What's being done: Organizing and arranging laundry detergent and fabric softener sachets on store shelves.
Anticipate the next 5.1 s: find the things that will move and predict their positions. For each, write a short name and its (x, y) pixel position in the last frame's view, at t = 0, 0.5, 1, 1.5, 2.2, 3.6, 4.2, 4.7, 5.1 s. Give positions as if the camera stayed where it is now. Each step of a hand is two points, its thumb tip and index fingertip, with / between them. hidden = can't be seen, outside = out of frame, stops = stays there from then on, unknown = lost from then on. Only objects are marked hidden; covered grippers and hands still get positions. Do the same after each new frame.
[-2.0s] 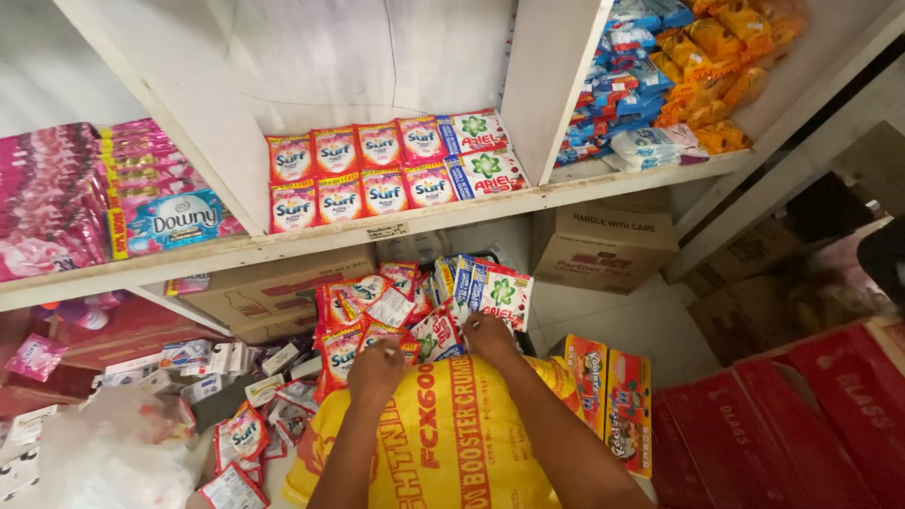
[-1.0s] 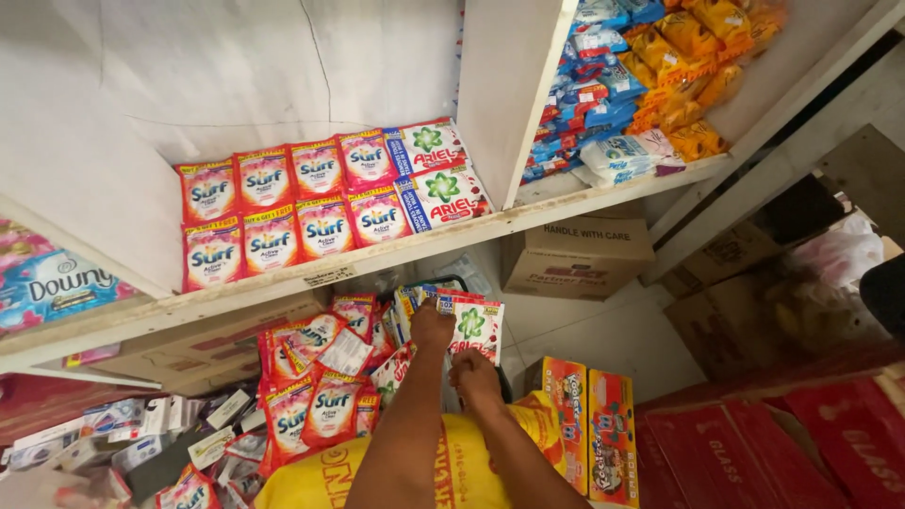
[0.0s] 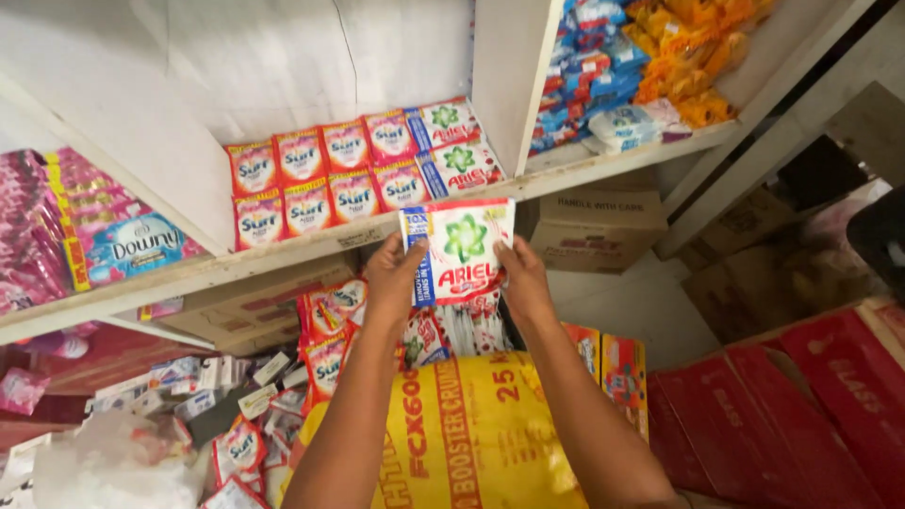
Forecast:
white Ariel detergent sachet pack: (458, 252) (449, 234) (437, 160) (432, 107) (430, 105) (435, 122) (448, 112) (444, 109) (442, 107)
left hand: (422, 244)/(423, 233) (426, 256)/(427, 242) (419, 195)/(410, 170) (421, 137)/(410, 117) (415, 125)/(408, 115) (425, 160)/(416, 138) (426, 154)/(424, 136) (440, 147)/(432, 119) (442, 141)/(434, 124)
right hand: (499, 246)/(493, 239) (489, 229)/(484, 218) (478, 160)/(482, 129) (465, 121)/(457, 91) (461, 118)/(456, 92) (456, 152)/(459, 145) (461, 141)/(457, 125) (457, 130)/(465, 111) (457, 135)/(464, 109)

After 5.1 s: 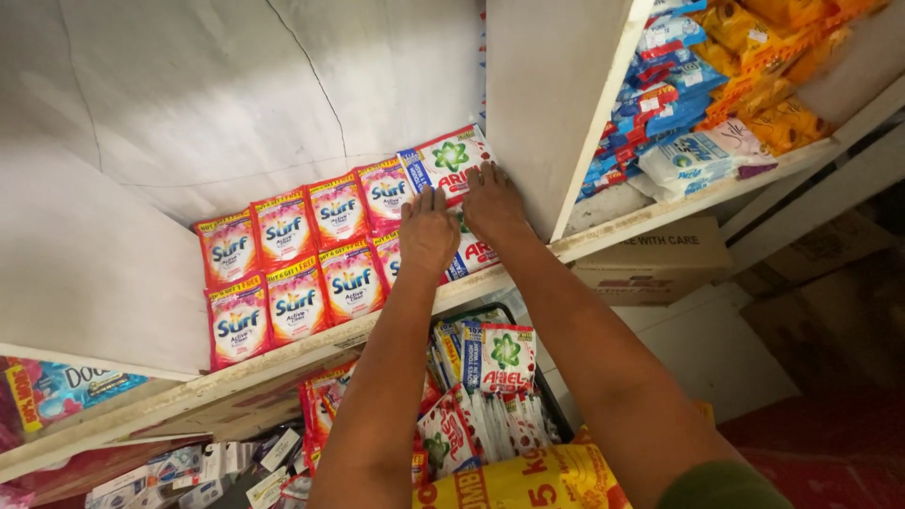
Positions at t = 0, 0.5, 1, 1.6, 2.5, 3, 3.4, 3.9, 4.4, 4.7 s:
white Ariel detergent sachet pack: (447, 165) (458, 173) (458, 192) stops
white Ariel detergent sachet pack: (501, 358) (501, 358) (508, 363) (504, 359) (515, 374) (474, 495) outside outside outside outside
left hand: (451, 215)/(440, 193) (427, 236)/(418, 207) (474, 370)/(471, 359) (478, 372)/(464, 379) (494, 394)/(484, 384) (429, 499)/(437, 492) outside outside outside outside
right hand: (469, 203)/(474, 170) (480, 218)/(478, 189) (547, 356)/(540, 347) (553, 368)/(552, 369) (565, 347)/(528, 358) (520, 442)/(513, 432) outside outside outside outside

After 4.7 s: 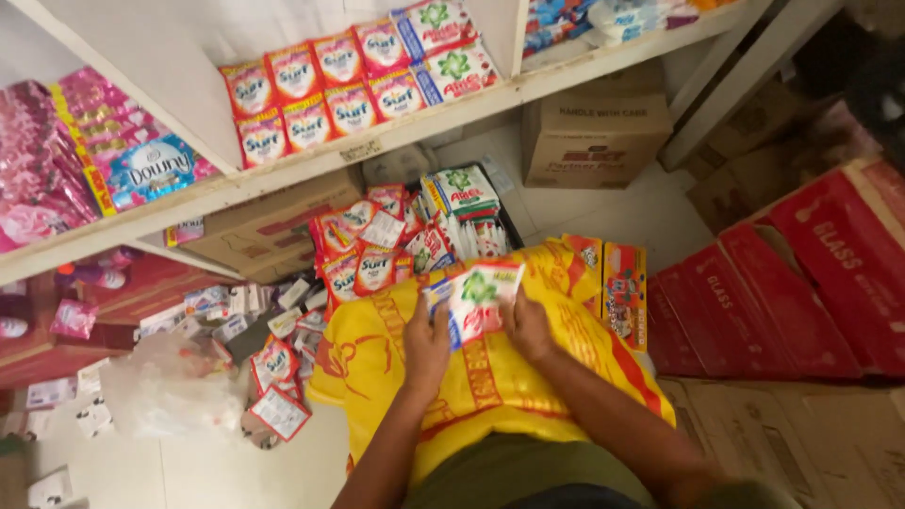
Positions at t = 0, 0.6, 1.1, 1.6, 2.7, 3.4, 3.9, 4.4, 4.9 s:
white Ariel detergent sachet pack: (474, 301) (465, 247) (459, 246) (469, 247) (469, 250) (460, 261) (466, 256) (448, 78) (452, 83)
left hand: (445, 302)/(442, 292) (421, 232)/(430, 241) (412, 230)/(421, 229) (452, 249)/(455, 245) (450, 262)/(446, 260) (432, 264)/(435, 258) (437, 265)/(436, 255) (425, 102)/(413, 86) (434, 92)/(423, 80)
right hand: (503, 301)/(503, 290) (504, 216)/(496, 226) (504, 207)/(495, 209) (508, 195)/(502, 205) (489, 242)/(491, 249) (496, 260)/(488, 259) (498, 234)/(495, 238) (484, 55)/(486, 51) (483, 62)/(484, 52)

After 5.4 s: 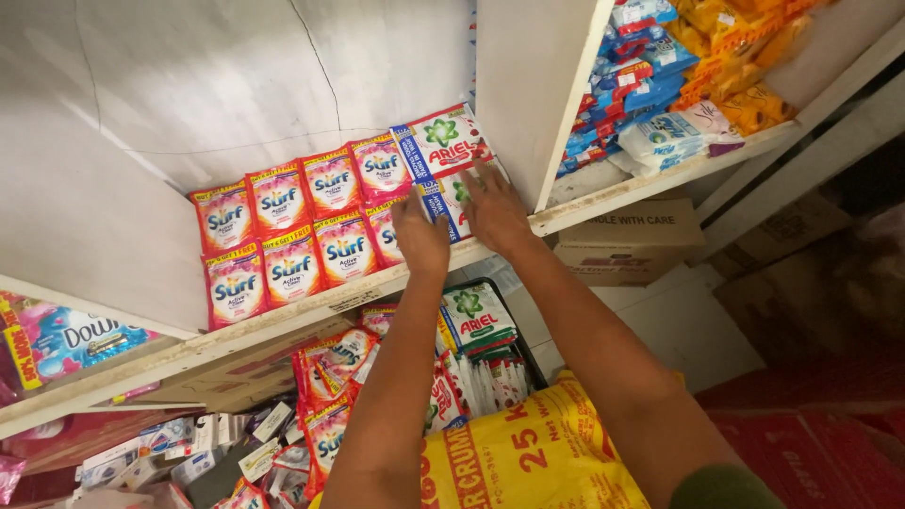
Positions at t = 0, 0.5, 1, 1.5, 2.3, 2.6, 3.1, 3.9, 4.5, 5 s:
white Ariel detergent sachet pack: (460, 204) (459, 207) (461, 207) (455, 207) (474, 227) stops
yellow printed feed sack: (488, 461) (488, 461) (488, 461) (488, 461) outside outside outside outside stops
pink and red Surf sachet pack: (380, 431) (380, 431) (380, 431) (380, 431) (380, 431) (380, 431) (380, 431) (381, 440) (437, 501) outside
left hand: (443, 220)/(419, 195) (444, 220)/(442, 199) (441, 222)/(440, 201) (449, 235)/(447, 243) outside/(472, 508) outside (374, 449)/(350, 437) (393, 447)/(360, 441) outside/(417, 475) outside
right hand: (465, 205)/(465, 171) (457, 213)/(461, 180) (460, 218)/(472, 182) (460, 220)/(473, 184) (477, 465)/(481, 460) (480, 508)/(488, 491) (559, 453)/(567, 422) (559, 442)/(555, 421) (445, 463)/(429, 455) (510, 489)/(504, 491)

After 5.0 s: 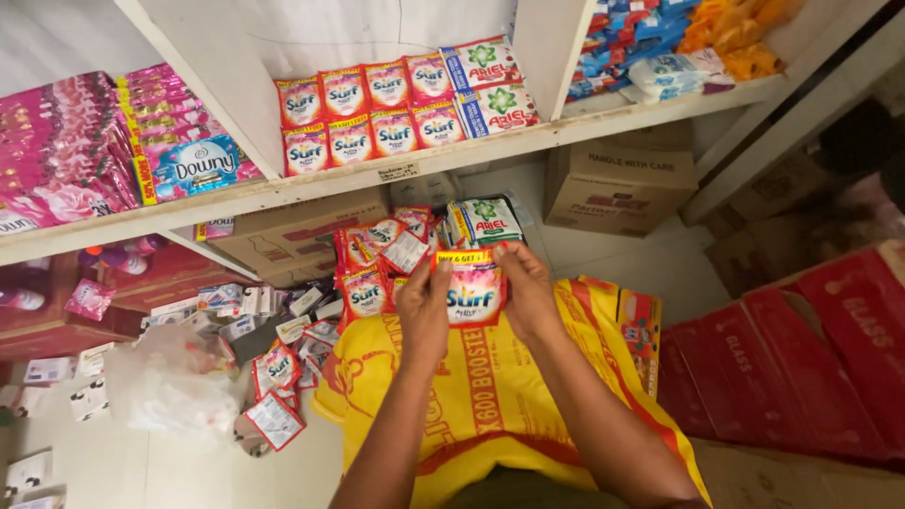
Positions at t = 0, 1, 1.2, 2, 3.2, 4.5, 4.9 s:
pink and red Surf sachet pack: (470, 288) (488, 262) (489, 268) (476, 275) (470, 273) (443, 116) (437, 84)
left hand: (444, 266)/(454, 270) (475, 295)/(471, 272) (479, 299)/(478, 281) (471, 275)/(476, 273) (452, 254)/(455, 256) (425, 113)/(421, 92) (419, 82)/(408, 57)
right hand: (498, 251)/(494, 251) (499, 246)/(494, 242) (507, 242)/(497, 240) (496, 244)/(481, 244) (485, 249)/(471, 250) (462, 90)/(457, 94) (453, 70)/(448, 63)

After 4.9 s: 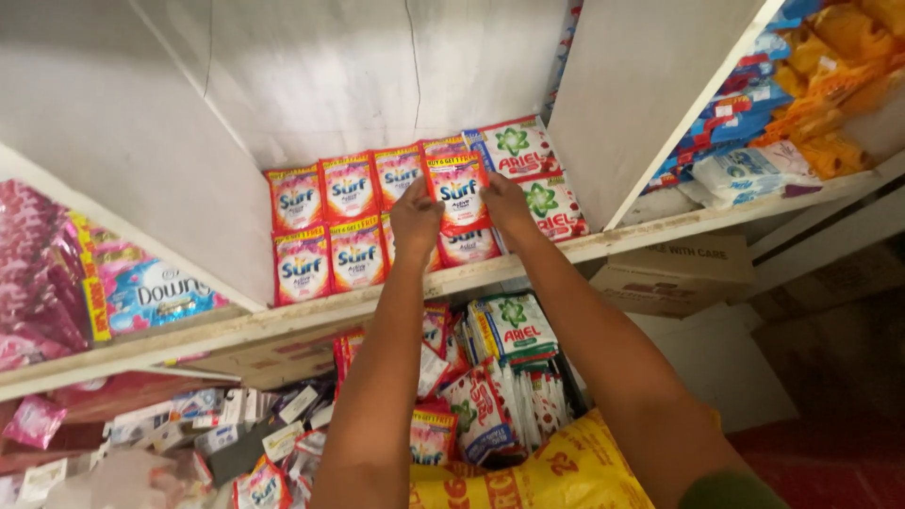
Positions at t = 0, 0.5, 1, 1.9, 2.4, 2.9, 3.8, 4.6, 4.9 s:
pink and red Surf sachet pack: (457, 192) (447, 173) (441, 168) (442, 172) (440, 174) (458, 193) stops
pink and red Surf sachet pack: hidden hidden hidden hidden hidden hidden (466, 424) (513, 415) (535, 475)
left hand: (442, 208)/(429, 180) (433, 195)/(436, 168) (450, 202)/(439, 179) (455, 225)/(439, 195) (457, 226)/(439, 193) (446, 234)/(430, 194) (358, 495)/(388, 462) (388, 474)/(413, 449) (499, 472)/(519, 447)
right hand: (479, 191)/(473, 182) (473, 175)/(468, 148) (448, 197)/(444, 170) (431, 183)/(426, 168) (431, 175)/(428, 154) (535, 253)/(513, 246) (464, 448)/(463, 436) (537, 436)/(531, 406) outside/(560, 479)

